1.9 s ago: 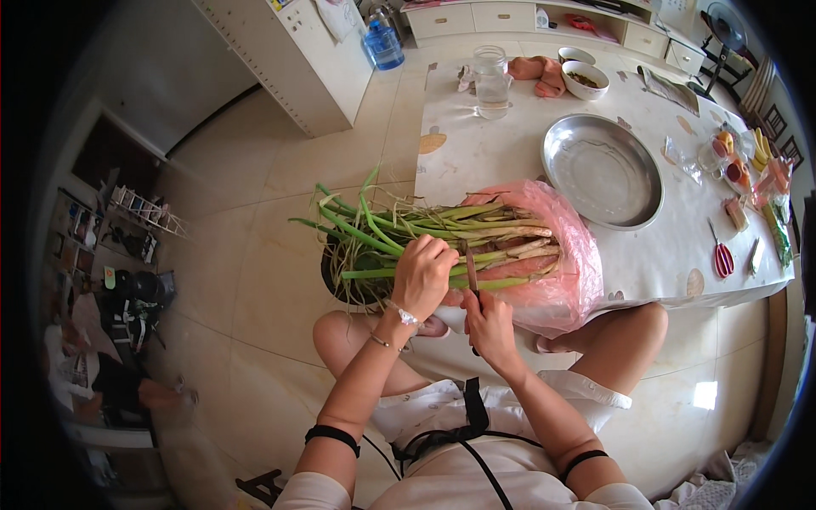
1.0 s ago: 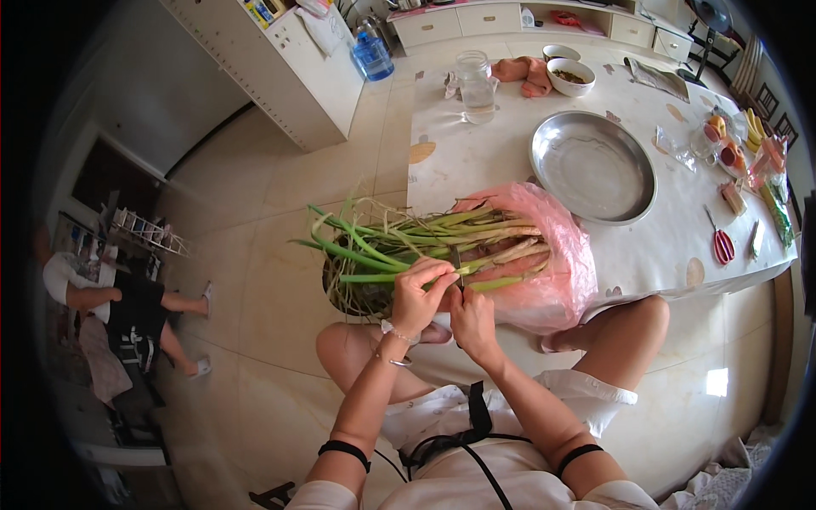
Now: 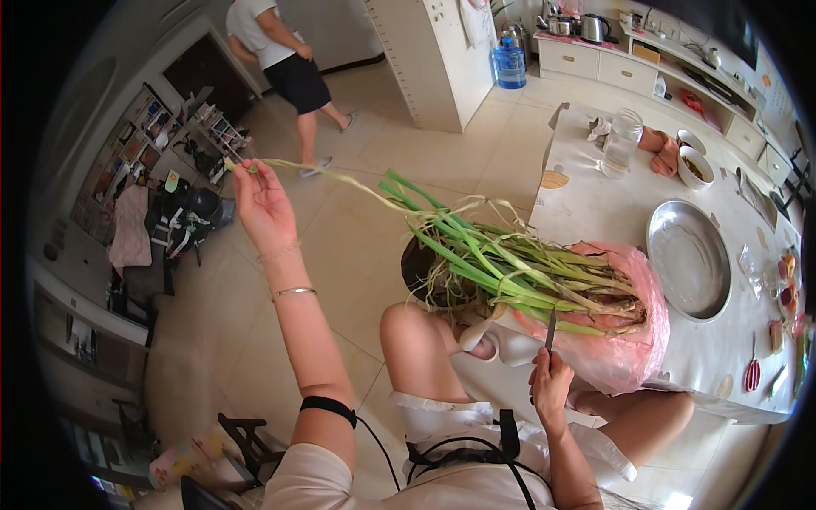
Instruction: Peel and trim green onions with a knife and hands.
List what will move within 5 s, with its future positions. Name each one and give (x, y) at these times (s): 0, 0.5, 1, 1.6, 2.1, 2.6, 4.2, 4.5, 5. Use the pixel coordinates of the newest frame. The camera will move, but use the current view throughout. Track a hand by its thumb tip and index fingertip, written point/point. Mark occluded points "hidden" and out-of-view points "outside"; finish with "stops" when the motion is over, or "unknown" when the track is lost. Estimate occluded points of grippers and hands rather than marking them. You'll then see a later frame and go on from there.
small black-handled knife: (548, 344) (554, 342) (545, 352) (562, 365) (565, 362) (633, 389) (625, 363) (617, 364) (547, 321)
pink plastic bag: (627, 321) (627, 321) (627, 321) (627, 321) (627, 321) (640, 326) (645, 320) stops
green onion with broad dark leaves: (561, 325) (561, 325) (561, 325) (561, 325) (561, 325) (561, 325) (558, 330) (548, 330) (540, 329)
thin withered onion leaf: (334, 176) (312, 174) hidden hidden hidden hidden hidden hidden hidden
left hand: (236, 176)/(242, 166) (236, 182)/(237, 177) (375, 274)/(371, 273) (377, 288)/(376, 291) (387, 252)/(389, 252) (389, 235)/(382, 230) (543, 334)/(554, 321) (531, 357)/(542, 338) (479, 310)/(472, 291)
right hand: (544, 350)/(535, 366) (547, 346)/(539, 364) (540, 360)/(533, 374) (556, 373)/(550, 386) (557, 373)/(552, 385) (642, 369)/(626, 376) (614, 373)/(625, 358) (604, 377)/(608, 366) (542, 335)/(549, 327)

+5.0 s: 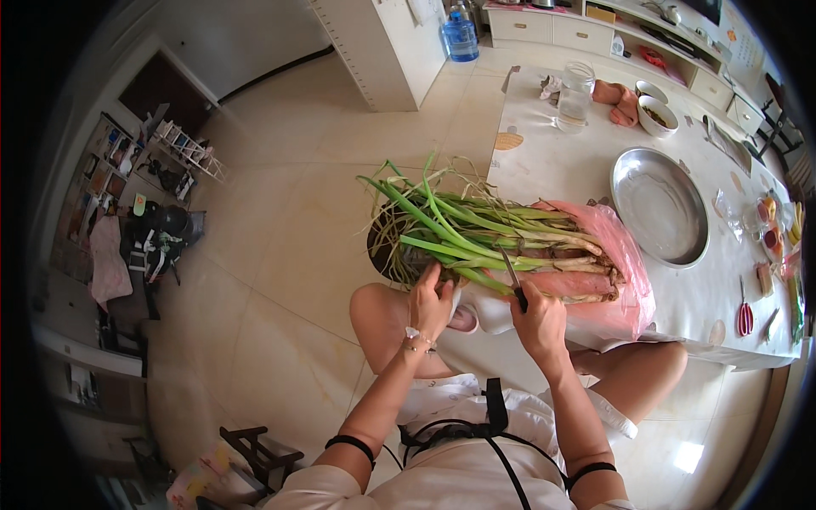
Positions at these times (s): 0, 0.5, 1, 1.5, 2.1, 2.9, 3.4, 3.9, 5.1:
small black-handled knife: (515, 283) (557, 283) (572, 295) (582, 296) (533, 301) (528, 299) (521, 292) (525, 293) (533, 293)
green onion with broad dark leaves: (510, 292) (538, 287) (536, 297) (535, 302) (544, 300) (544, 300) (547, 292) (538, 291) (535, 292)
green onion leaf with pale tip: hidden hidden hidden hidden hidden hidden hidden (344, 199) (227, 217)
left hand: (446, 281)/(437, 263) (429, 239)/(423, 237) (451, 270)/(444, 259) (444, 327)/(437, 316) (488, 280)/(490, 274) (513, 289)/(507, 279) (522, 284)/(522, 278) (241, 171)/(253, 174) (176, 214)/(183, 221)
right hand: (512, 298)/(519, 289) (559, 297)/(560, 288) (576, 310)/(577, 296) (582, 308)/(581, 292) (527, 310)/(529, 305) (527, 305)/(518, 322) (520, 294)/(515, 307) (524, 293)/(515, 312) (534, 294)/(526, 314)

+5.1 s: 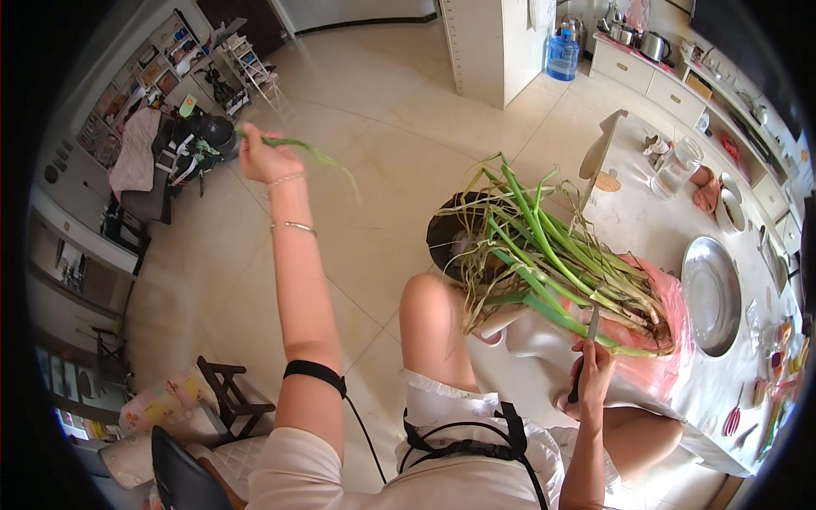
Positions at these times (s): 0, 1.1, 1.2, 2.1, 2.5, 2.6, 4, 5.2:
small black-handled knife: (590, 337) (586, 346) (584, 345) (556, 311) (556, 296) (556, 294) (583, 347) (473, 327)
thick green onion with pale stalk: (566, 292) (566, 292) (566, 292) (567, 302) (567, 306) (568, 306) (579, 303) (579, 303)
long dry leaf with green base: hidden hidden hidden hidden hidden hidden (334, 186) (359, 313)
left hand: (244, 122)/(250, 132) (478, 228)/(475, 222) (494, 242)/(492, 236) (541, 281)/(542, 277) (548, 291)/(548, 288) (549, 291)/(549, 288) (174, 103)/(170, 114) (427, 334)/(447, 323)
right hand: (591, 338)/(576, 354) (581, 353)/(569, 361) (580, 353)/(568, 360) (554, 321)/(552, 333) (553, 304)/(550, 318) (553, 304)/(550, 317) (577, 353)/(565, 364) (444, 333)/(440, 327)

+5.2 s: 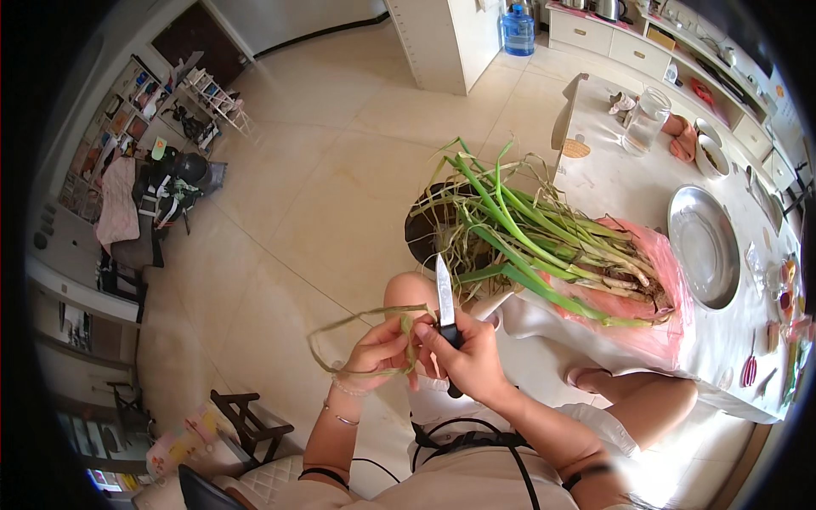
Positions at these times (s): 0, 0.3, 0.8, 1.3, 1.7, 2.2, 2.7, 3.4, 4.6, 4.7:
small black-handled knife: (447, 321) (489, 324) (545, 367) (556, 363) (597, 338) (599, 343) (595, 324) (627, 303) (685, 346) (674, 339)
pink plastic bag: (658, 296) (658, 296) (658, 296) (658, 296) (658, 296) (658, 296) (658, 296) (658, 296) (664, 311) (664, 298)
thick green onion with pale stalk: (561, 273) (561, 273) (561, 273) (561, 273) (561, 273) (565, 275) (580, 282) (573, 288) (564, 276) (564, 275)
long dry leaf with green base: (334, 326) (292, 251) (429, 219) hidden hidden hidden hidden hidden hidden hidden
left hand: (404, 336)/(424, 321) (333, 244)/(333, 245) (421, 222)/(420, 223) (385, 239)/(389, 235) (519, 275)/(515, 267) (567, 280)/(566, 277) (588, 289)/(588, 284) (582, 312)/(591, 280) (567, 286)/(568, 286) (562, 281)/(564, 279)
right hand: (418, 333)/(415, 327) (465, 334)/(466, 317) (525, 371)/(523, 363) (539, 367)/(541, 357) (581, 342)/(586, 337) (586, 357)/(607, 332) (583, 344)/(603, 315) (617, 326)/(629, 304) (689, 356)/(695, 344) (679, 353)/(683, 338)

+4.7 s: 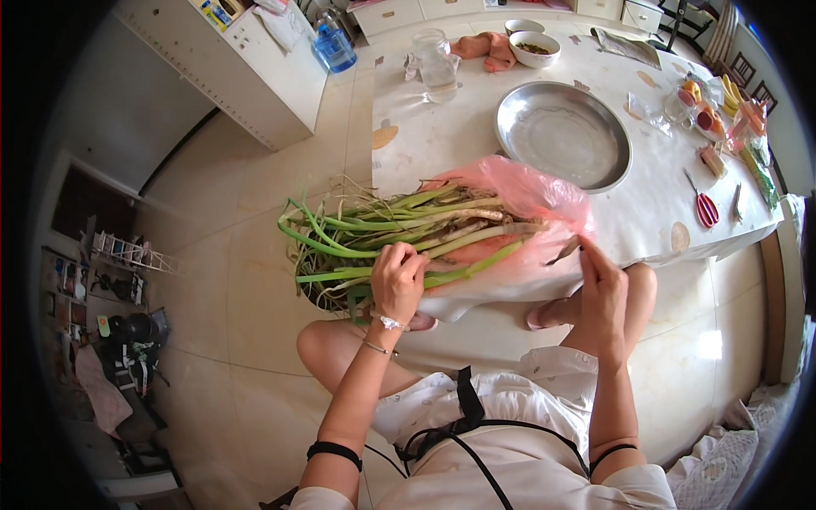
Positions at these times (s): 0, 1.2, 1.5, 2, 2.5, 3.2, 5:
small black-handled knife: (573, 247) (500, 295) (485, 296) (477, 285) (518, 284) (550, 243) (562, 270)
left hand: (425, 262)/(425, 259) (259, 282)/(258, 284) (289, 266)/(290, 272) (342, 209)/(333, 199) (413, 229)/(417, 221) (457, 285)/(459, 266) (419, 300)/(423, 287)
right hand: (586, 257)/(584, 239) (512, 313)/(512, 267) (498, 316)/(496, 273) (486, 303)/(483, 267) (522, 299)/(526, 268) (545, 255)/(550, 233) (569, 282)/(568, 280)

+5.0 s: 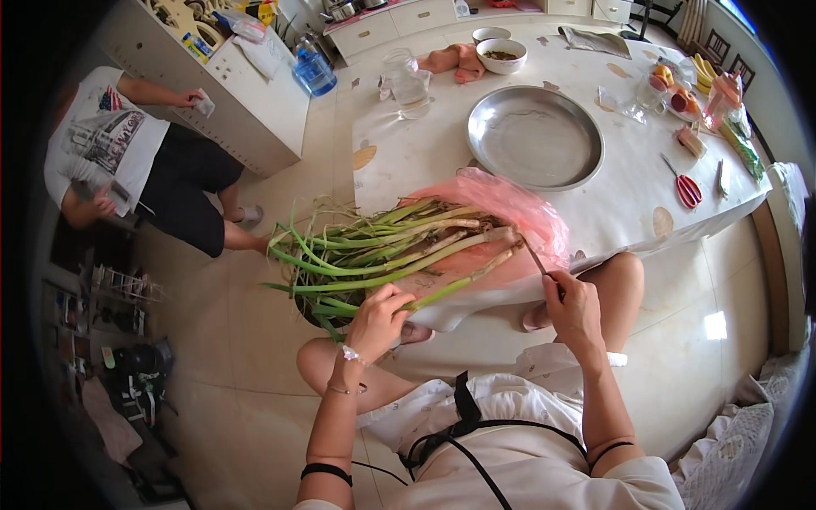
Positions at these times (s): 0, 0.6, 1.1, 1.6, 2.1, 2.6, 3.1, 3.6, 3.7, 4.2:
small black-handled knife: (542, 268) (538, 269) (534, 274) (528, 272) (522, 268) (521, 271) (522, 267) (517, 272) stops
green onion with broad dark leaves: (427, 300) (395, 309) (426, 308) (426, 309) (420, 309) (411, 326) (416, 322) (410, 322) stops
left hand: (406, 311)/(410, 297) (461, 288)/(472, 256) (508, 271)/(508, 259) (506, 274)/(509, 261) (504, 272)/(505, 259) (506, 270)/(503, 264) (501, 268)/(494, 261) (499, 266)/(491, 266) stops
right hand: (549, 279)/(549, 278) (542, 281)/(546, 287) (537, 282)/(547, 295) (531, 281)/(540, 289) (528, 282)/(535, 292) (526, 284)/(534, 294) (527, 276)/(538, 287) (519, 285)/(531, 295) stops

